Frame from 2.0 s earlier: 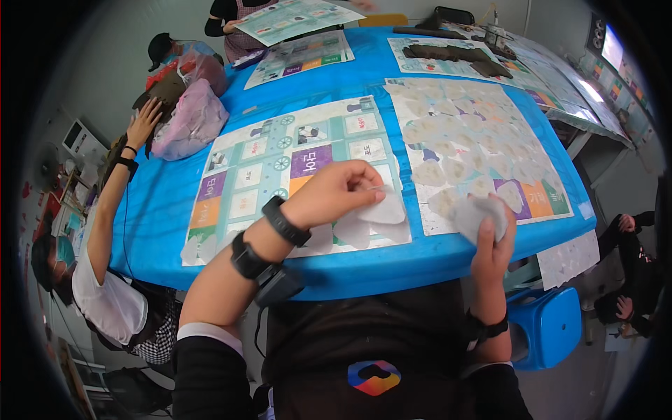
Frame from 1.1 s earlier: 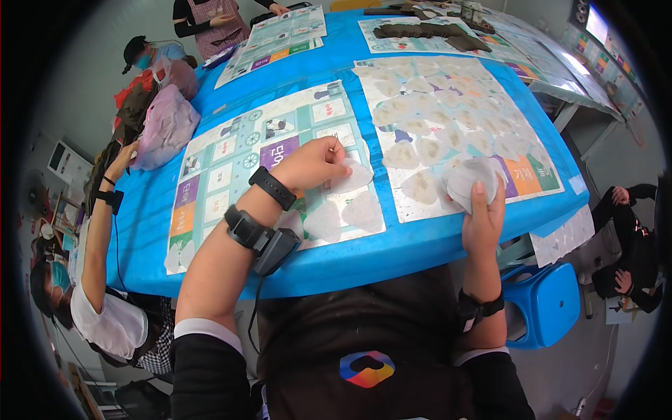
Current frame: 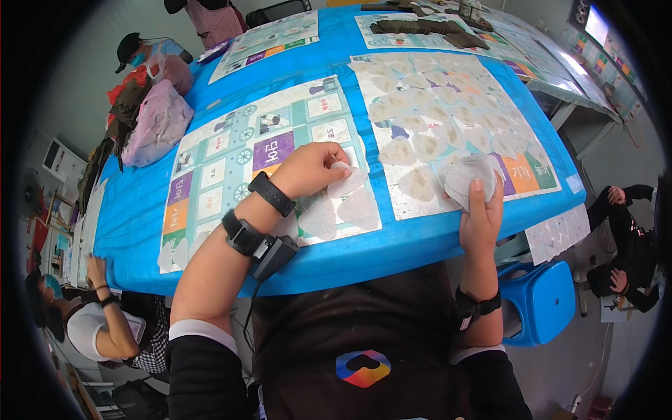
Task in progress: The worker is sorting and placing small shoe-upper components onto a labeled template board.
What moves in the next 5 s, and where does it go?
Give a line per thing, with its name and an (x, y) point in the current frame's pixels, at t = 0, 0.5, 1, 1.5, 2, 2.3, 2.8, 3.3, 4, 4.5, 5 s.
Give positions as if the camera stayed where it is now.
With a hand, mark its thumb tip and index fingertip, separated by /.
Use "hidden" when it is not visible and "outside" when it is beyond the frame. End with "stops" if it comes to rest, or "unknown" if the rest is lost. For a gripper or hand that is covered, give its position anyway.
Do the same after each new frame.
stack of white fabric pieces: (469, 180) (472, 180) (617, 268) (619, 320) (550, 238) (512, 236) (351, 262) (315, 264) (307, 263) (314, 264) (359, 286)
left hand: (347, 176)/(345, 168) (350, 222)/(351, 173) (268, 417)/outside outside (472, 354)/(495, 365) (407, 298)/(455, 299) (322, 285)/(324, 275) (310, 268)/(296, 263) (295, 267)/(290, 265) (292, 276)/(298, 274) (236, 244)/(233, 237)
right hand: (478, 181)/(476, 162) (480, 180)/(479, 161) (609, 277)/(614, 256) (613, 322)/(629, 297) (551, 236)/(543, 214) (520, 235)/(506, 209) (358, 265)/(347, 231) (321, 267)/(307, 229) (313, 253)/(306, 235) (315, 253)/(304, 232) (379, 276)/(370, 248)

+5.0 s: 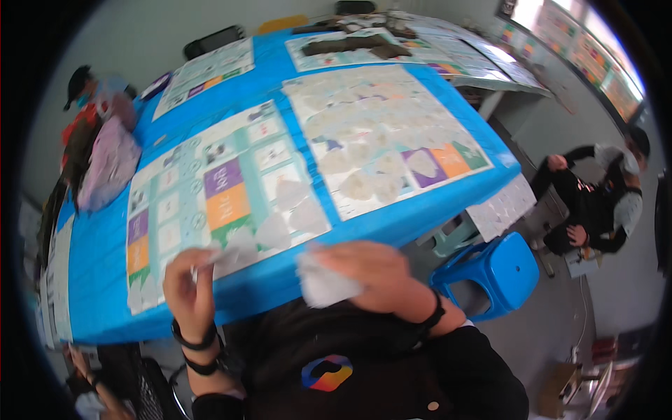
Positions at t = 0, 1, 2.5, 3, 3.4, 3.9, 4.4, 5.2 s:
stack of white fabric pieces: (326, 281) (437, 167) (429, 167) (386, 162) (405, 156) (282, 245) (273, 253) (355, 169)
white teardrop fabric piece: (233, 256) (272, 200) (266, 209) hidden hidden hidden hidden hidden
left hand: (206, 265)/(203, 258) (267, 197)/(262, 193) (278, 226)/(270, 204) (238, 242)/(235, 213) (243, 236)/(238, 205) (261, 262)/(268, 247) (249, 255)/(247, 245) (167, 227)/(170, 225)
right hand: (341, 271)/(328, 243) (434, 159)/(437, 150) (428, 161)/(430, 151) (379, 163)/(386, 151) (399, 162)/(405, 148) (283, 252)/(269, 231) (282, 243)/(264, 230) (361, 179)/(360, 153)

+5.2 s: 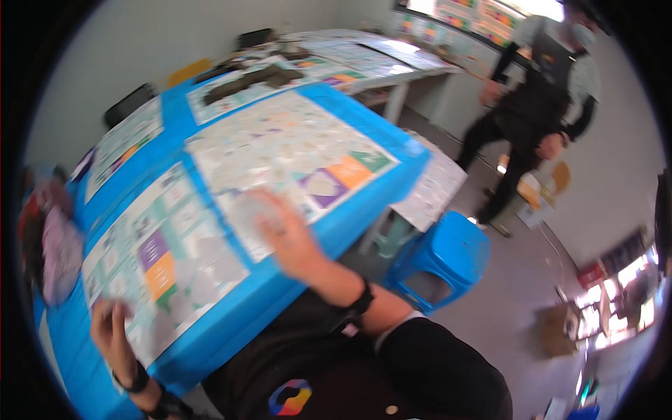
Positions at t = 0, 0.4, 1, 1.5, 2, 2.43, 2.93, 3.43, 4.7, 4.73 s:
stack of white fabric pieces: (252, 213) (315, 191) (309, 191) (307, 192) (306, 193) (302, 196) (290, 213) (219, 317) (246, 280) (254, 262)
white teardrop fabric piece: (128, 312) (149, 277) (165, 286) (174, 279) (172, 282) (173, 283) (159, 293) stops
white teardrop fabric piece: hidden hidden hidden hidden hidden hidden hidden hidden (181, 331) (160, 331)
left hand: (120, 307)/(121, 304) (149, 276)/(146, 274) (167, 284)/(164, 279) (176, 275)/(170, 283) (176, 280)/(168, 285) (178, 288)/(179, 269) (172, 314)/(158, 291) (213, 321)/(202, 314) (188, 328)/(180, 324) (172, 322)/(166, 319)
right hand: (258, 221)/(254, 196) (316, 186)/(324, 173) (312, 186)/(311, 173) (308, 186)/(308, 173) (307, 187)/(307, 174) (305, 189)/(306, 176) (293, 210)/(292, 189) (221, 315)/(203, 294) (249, 271)/(243, 250) (259, 253)/(255, 233)

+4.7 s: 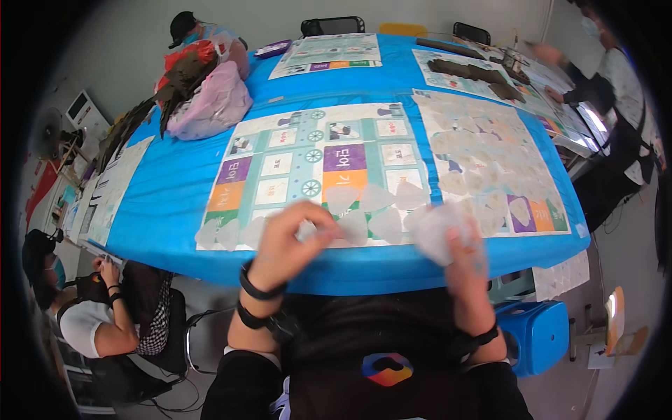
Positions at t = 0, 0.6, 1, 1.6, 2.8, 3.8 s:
stack of white fabric pieces: (441, 232) (500, 200) (498, 201) (477, 185) (381, 268) (487, 212)
white teardrop fabric piece: (328, 233) (308, 196) (308, 203) (275, 203) (307, 205) (307, 205)
left hand: (336, 232)/(332, 226) (307, 195)/(304, 190) (309, 202)/(302, 198) (275, 206)/(276, 197) (373, 272)/(376, 261) (268, 191)/(267, 187)
right hand: (455, 229)/(455, 209) (508, 199)/(508, 188) (506, 199)/(505, 187) (476, 196)/(477, 186) (390, 261)/(380, 242) (496, 212)/(498, 196)

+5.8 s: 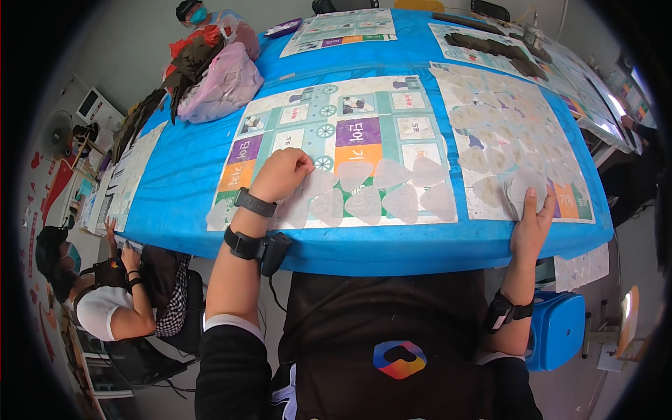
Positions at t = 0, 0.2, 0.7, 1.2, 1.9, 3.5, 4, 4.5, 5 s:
stack of white fabric pieces: (526, 194) (526, 195) hidden hidden hidden hidden hidden hidden (427, 233)

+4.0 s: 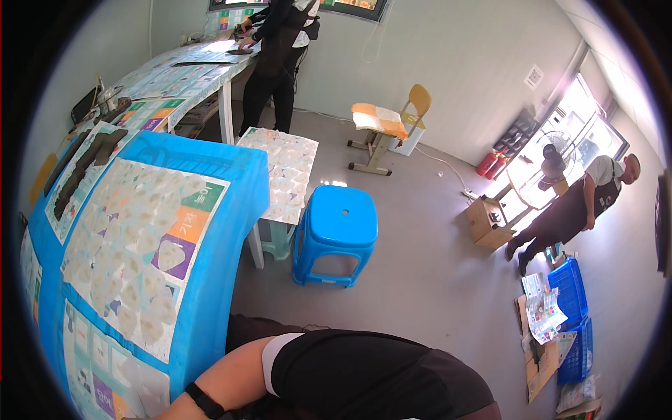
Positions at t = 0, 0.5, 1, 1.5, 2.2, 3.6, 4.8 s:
stack of white fabric pieces: hidden hidden (173, 414) (177, 263) (176, 260) (165, 266) (163, 269)
right hand: outside outside (170, 400)/(156, 386) (173, 257)/(168, 239) (169, 252)/(171, 228) (158, 263)/(155, 245) (156, 266)/(152, 251)

